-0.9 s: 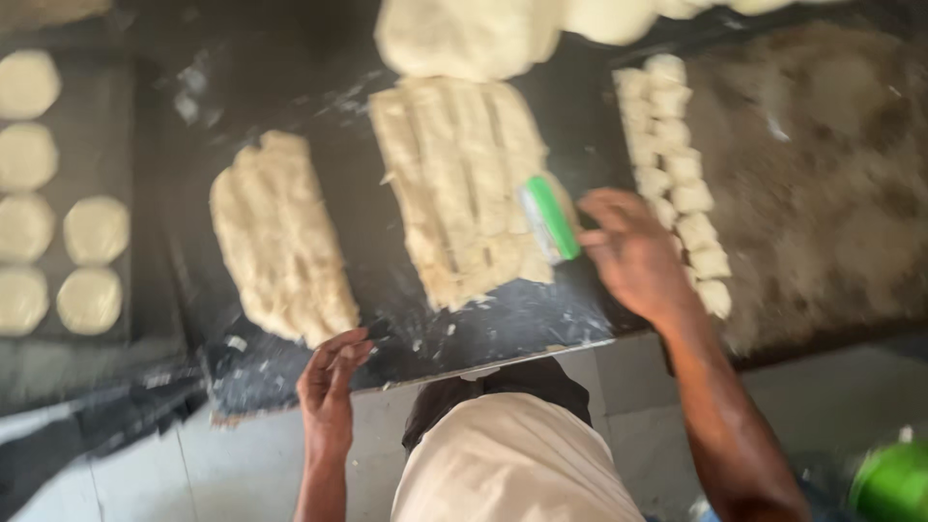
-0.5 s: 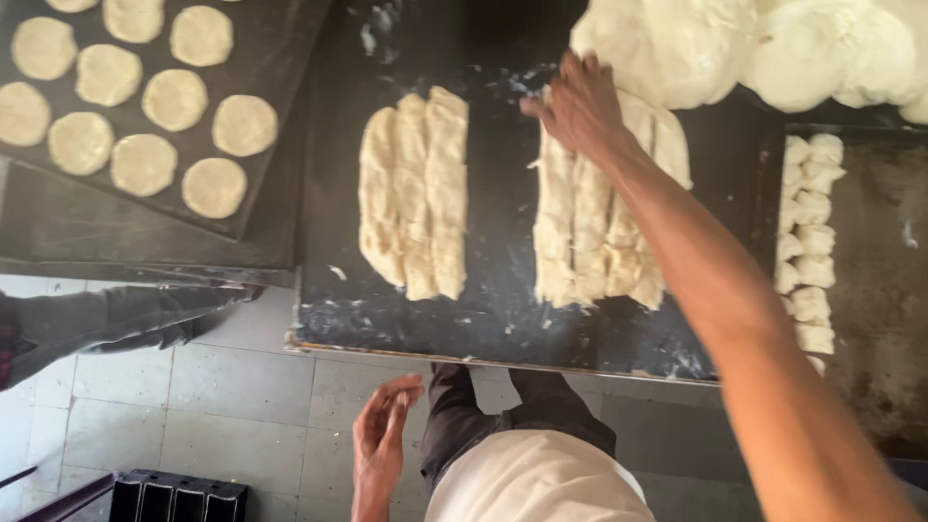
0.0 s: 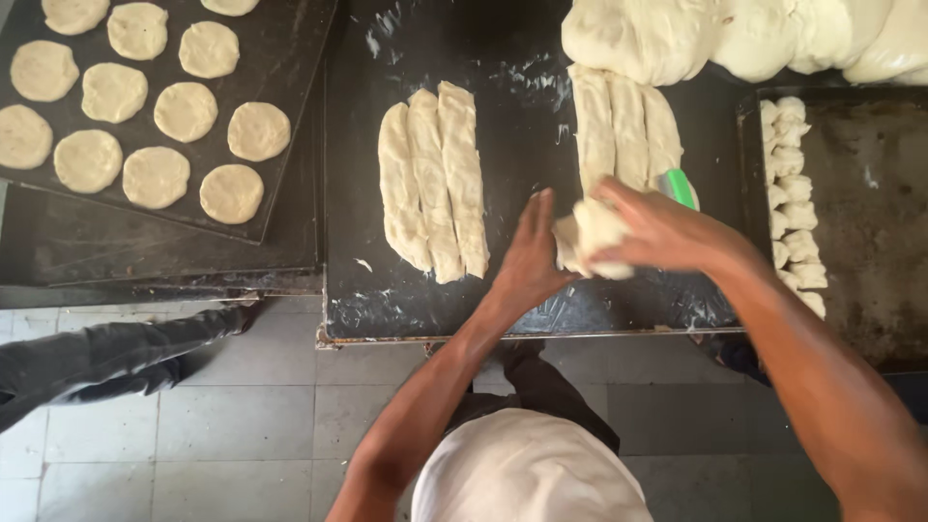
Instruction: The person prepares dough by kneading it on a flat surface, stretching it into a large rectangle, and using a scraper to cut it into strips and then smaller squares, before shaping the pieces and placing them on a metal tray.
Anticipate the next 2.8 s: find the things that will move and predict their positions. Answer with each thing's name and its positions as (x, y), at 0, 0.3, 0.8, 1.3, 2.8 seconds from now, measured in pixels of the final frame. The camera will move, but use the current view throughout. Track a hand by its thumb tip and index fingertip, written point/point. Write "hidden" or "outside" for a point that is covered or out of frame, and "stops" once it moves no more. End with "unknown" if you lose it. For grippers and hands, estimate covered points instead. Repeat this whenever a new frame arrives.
green-handled dough scraper: (674, 190) (674, 190) (674, 190) (674, 190) (656, 179)
long dough strip: (593, 238) (671, 319) (559, 302) (576, 294) (545, 292)
left hand: (586, 269)/(545, 182) (523, 306)/(540, 262) (591, 339)/(582, 283) (535, 310)/(517, 272) (422, 330)/(433, 290)
right hand: (589, 266)/(590, 197) (743, 367)/(729, 335) (636, 328)/(633, 286) (590, 347)/(640, 285) (638, 190)/(665, 155)

